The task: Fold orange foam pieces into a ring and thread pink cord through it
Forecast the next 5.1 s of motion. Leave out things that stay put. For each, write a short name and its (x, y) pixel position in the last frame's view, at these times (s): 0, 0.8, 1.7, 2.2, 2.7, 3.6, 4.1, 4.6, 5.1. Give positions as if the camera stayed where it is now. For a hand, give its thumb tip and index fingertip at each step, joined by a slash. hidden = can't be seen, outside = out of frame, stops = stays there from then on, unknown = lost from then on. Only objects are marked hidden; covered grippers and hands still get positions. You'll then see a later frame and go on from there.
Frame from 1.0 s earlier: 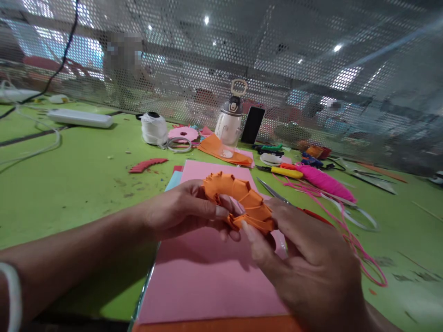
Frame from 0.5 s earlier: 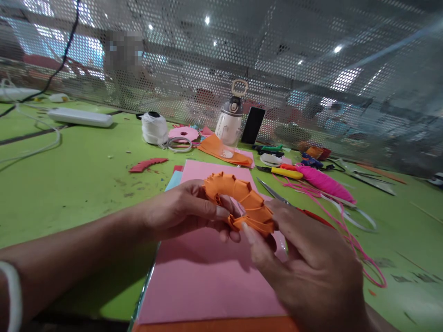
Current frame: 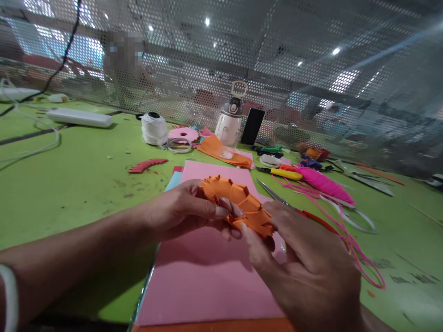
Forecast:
left hand: (225, 216)/(236, 215) (225, 221)/(240, 220) (225, 220)/(237, 217) (227, 216)/(236, 215) (228, 213)/(238, 209) (229, 211)/(240, 206) (231, 210)/(237, 207) (232, 214)/(240, 211) (229, 213)/(237, 209)
right hand: (249, 229)/(257, 240) (253, 229)/(253, 240) (251, 229)/(253, 242) (249, 235)/(243, 227) (249, 227)/(244, 218) (247, 227)/(238, 210) (250, 228)/(239, 211) (250, 232)/(239, 208) (246, 230)/(235, 217)

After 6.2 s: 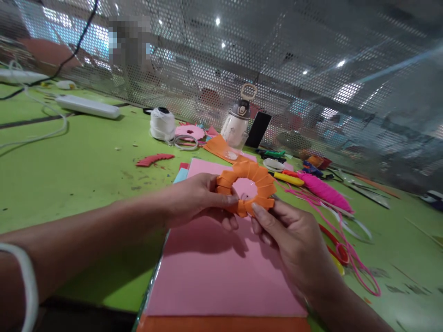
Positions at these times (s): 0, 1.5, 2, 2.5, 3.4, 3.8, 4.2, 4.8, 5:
orange folded segmented ring: (246, 189) (247, 191) (246, 192) (244, 190) (248, 198) (247, 204) (248, 198) (256, 186) (251, 189)
left hand: (245, 201)/(242, 208) (248, 210)/(245, 217) (247, 212)/(244, 219) (246, 211)/(244, 214) (247, 202)/(251, 203) (245, 205)/(245, 201) (245, 200)/(241, 200) (246, 207)/(257, 207) (257, 208)/(271, 213)
right hand: (252, 206)/(255, 227) (252, 207)/(255, 215) (251, 205)/(251, 215) (255, 203)/(253, 215) (258, 216)/(254, 215) (256, 217)/(250, 207) (255, 214)/(253, 213) (272, 208)/(264, 209) (271, 207)/(258, 207)

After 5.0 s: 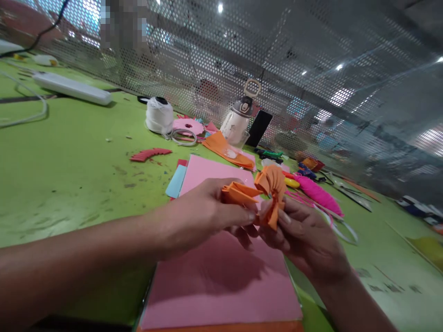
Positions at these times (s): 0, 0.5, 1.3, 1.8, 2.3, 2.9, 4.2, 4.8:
orange folded segmented ring: (258, 195) (255, 200) (252, 208) (245, 210) (239, 202) (235, 197) (235, 201) (241, 200)
left hand: (265, 217)/(280, 224) (270, 224)/(277, 236) (278, 240)/(271, 231) (261, 230)/(256, 228) (253, 223)/(251, 229) (259, 214)/(253, 222) (258, 221)/(254, 225) (254, 217)/(253, 214)
right hand: (277, 214)/(263, 213) (270, 209)/(269, 226) (265, 209)/(263, 222) (257, 209)/(253, 226) (250, 205)/(244, 214) (254, 220)/(243, 214) (253, 228)/(248, 218) (259, 207)/(255, 215)

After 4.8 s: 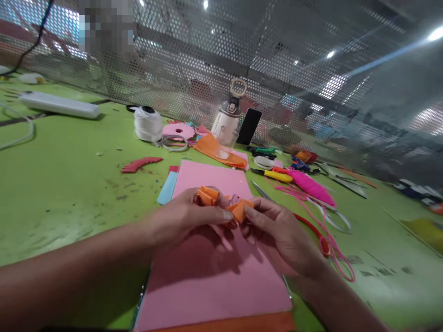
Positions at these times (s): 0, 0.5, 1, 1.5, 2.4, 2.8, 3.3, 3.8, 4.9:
orange folded segmented ring: (225, 204) (232, 206) (235, 211) (234, 213) (237, 219) (235, 219) (234, 219) (234, 218) (224, 206)
left hand: (235, 220)/(235, 217) (232, 219)/(242, 213) (229, 222)/(241, 211) (227, 211)/(241, 210) (234, 216)/(251, 205) (234, 214)/(251, 202) (235, 217)/(250, 203) (236, 213)/(251, 202) (240, 210)/(244, 215)
right hand: (242, 209)/(241, 216) (255, 212)/(254, 206) (263, 227)/(263, 211) (262, 243)/(249, 233) unknown

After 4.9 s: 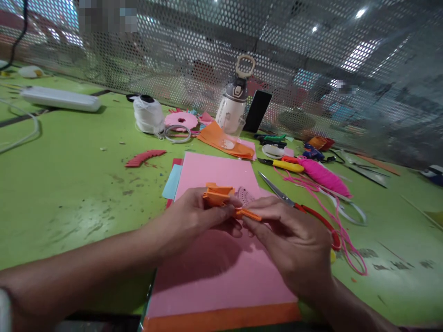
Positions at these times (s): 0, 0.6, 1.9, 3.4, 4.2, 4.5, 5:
orange folded segmented ring: (228, 202) (231, 198) (220, 184) stops
left hand: (246, 208)/(250, 212) (243, 207)/(236, 216) (223, 173)/(220, 170) (219, 182)/(221, 176) (226, 186)/(222, 179) (228, 198)/(216, 183) (230, 201)/(217, 184)
right hand: (249, 221)/(246, 219) (247, 203)/(252, 211) (247, 190)/(243, 199) (253, 173)/(246, 155) (249, 174)/(242, 164) (241, 185)/(241, 162) (235, 190)/(234, 169)

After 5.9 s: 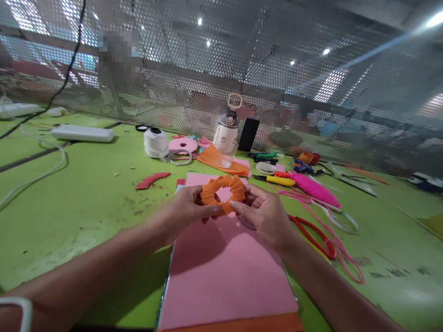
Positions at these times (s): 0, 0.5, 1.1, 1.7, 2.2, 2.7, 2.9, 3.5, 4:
orange folded segmented ring: (224, 194) (221, 194) (224, 192) (229, 191) (231, 198) (231, 203) stops
left hand: (228, 208)/(219, 204) (224, 208)/(218, 202) (225, 208)/(224, 199) (226, 212)/(222, 197) (227, 213)/(229, 200) (230, 212)/(225, 198) (234, 214)/(225, 197) (229, 210)/(222, 193) (229, 211)/(222, 194)
right hand: (229, 202)/(227, 191) (231, 200)/(229, 195) (233, 200)/(232, 192) (237, 202)/(236, 188) (244, 216)/(244, 203) (249, 221)/(245, 206) (249, 225)/(243, 207) (253, 221)/(248, 205) (252, 219)/(246, 204)

